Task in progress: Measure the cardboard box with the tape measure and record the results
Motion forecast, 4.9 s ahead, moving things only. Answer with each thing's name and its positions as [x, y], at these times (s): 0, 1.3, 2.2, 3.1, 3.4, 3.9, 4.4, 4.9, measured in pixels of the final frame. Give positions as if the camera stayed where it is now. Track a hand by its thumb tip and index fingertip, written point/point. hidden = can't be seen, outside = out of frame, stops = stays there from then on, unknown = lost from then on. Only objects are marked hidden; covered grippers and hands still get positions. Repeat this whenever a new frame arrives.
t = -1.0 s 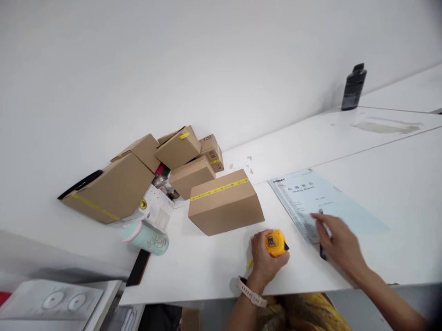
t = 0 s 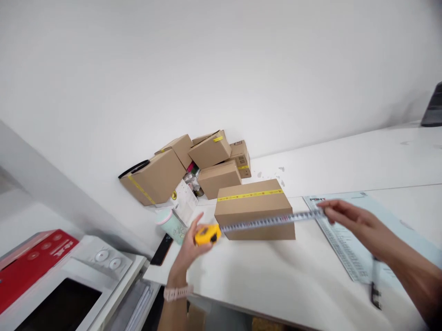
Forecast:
yellow tape measure: [208, 235] [209, 245] [209, 242] [219, 263] outside outside outside outside
left hand: [212, 239]/[204, 212] [211, 242]/[208, 232] [208, 233]/[211, 234] [224, 268]/[224, 248] outside/[299, 308] outside/[362, 330] outside/[348, 323] outside/[336, 313]
right hand: [322, 207]/[315, 206] [313, 206]/[323, 216] [295, 212]/[300, 218] [298, 200]/[301, 207] [265, 196]/[269, 199] [256, 207]/[258, 209] [257, 206]/[260, 208] [260, 204]/[265, 208]

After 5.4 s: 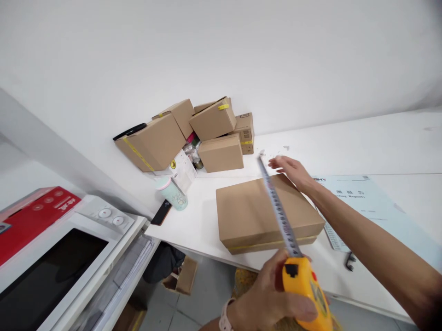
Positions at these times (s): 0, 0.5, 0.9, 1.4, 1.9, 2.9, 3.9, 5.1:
yellow tape measure: [307, 292] [216, 257] [215, 232] [237, 258] [263, 287] [269, 283] [292, 289] hidden
cardboard box with yellow tape stripe: [267, 214] [268, 212] [285, 227] [285, 214] [278, 211] [273, 208] [273, 208] [264, 227]
left hand: [321, 323]/[301, 264] [205, 258]/[208, 235] [214, 244]/[206, 212] unknown

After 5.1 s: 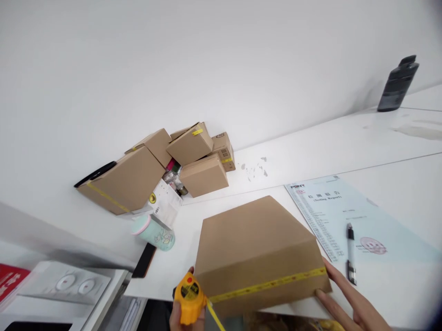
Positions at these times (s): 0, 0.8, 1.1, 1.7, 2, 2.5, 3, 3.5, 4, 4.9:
yellow tape measure: hidden [239, 233] [237, 216] [236, 209] stops
cardboard box with yellow tape stripe: [259, 257] [247, 221] stops
black and clear pen: [351, 253] [356, 255] [360, 254] [391, 247] [383, 243] [370, 233] stops
right hand: [323, 294]/[316, 258] [357, 251]/[344, 244] [368, 260]/[351, 251] [338, 228]/[342, 234] [331, 231]/[340, 240] [333, 237]/[349, 250] [332, 238]/[347, 250] [336, 238]/[349, 251] stops

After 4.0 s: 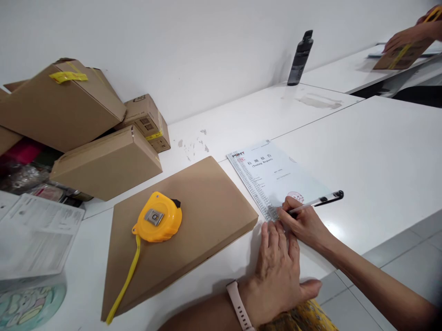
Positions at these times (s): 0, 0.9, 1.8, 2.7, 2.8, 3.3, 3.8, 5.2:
black and clear pen: [313, 203] [314, 204] [314, 203] [316, 202] [315, 202] [318, 201] [323, 201] [279, 234]
left hand: [324, 279]/[290, 228] [324, 282]/[290, 229] [324, 281]/[290, 229] [325, 282]/[291, 229] [325, 282]/[291, 230] [323, 280]/[291, 230] [325, 282]/[292, 231] outside/[247, 327]
right hand: [277, 208]/[287, 217] [278, 208]/[288, 217] [279, 207]/[289, 217] [279, 207]/[290, 216] [280, 207]/[291, 216] [281, 206]/[292, 215] [282, 202]/[294, 213] [295, 200]/[289, 182]

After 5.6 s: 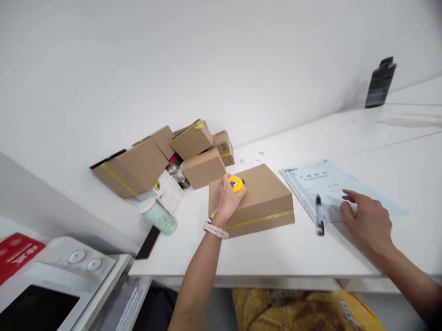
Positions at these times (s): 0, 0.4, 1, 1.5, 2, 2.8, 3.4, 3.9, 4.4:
yellow tape measure: [236, 185] [246, 192] [217, 194] [200, 203] [202, 204] [205, 206] [294, 246] [311, 269] hidden
left hand: [249, 190]/[233, 175] [238, 179]/[246, 178] [212, 181]/[218, 186] [199, 190]/[203, 194] [198, 192]/[202, 195] [199, 195]/[205, 194] [292, 243]/[281, 223] unknown
right hand: [340, 203]/[337, 190] [282, 174]/[275, 186] [269, 163]/[282, 173] [275, 170]/[286, 181] [273, 173]/[276, 187] [272, 162]/[277, 172] [239, 171]/[247, 175] [239, 175]/[244, 177] [261, 154]/[257, 159]

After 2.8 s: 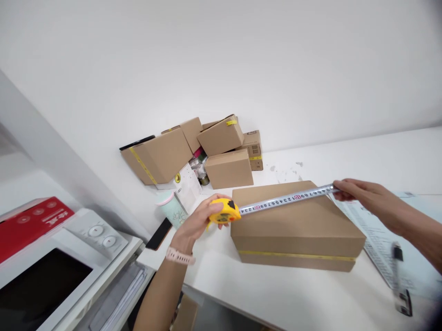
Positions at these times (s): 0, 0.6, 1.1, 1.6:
yellow tape measure: [224, 211] [346, 304] outside hidden
left hand: [226, 205]/[231, 202] outside/[349, 282] unknown
right hand: [331, 181]/[334, 195] [275, 181]/[284, 189] [275, 186]/[279, 190] [316, 166]/[304, 171]

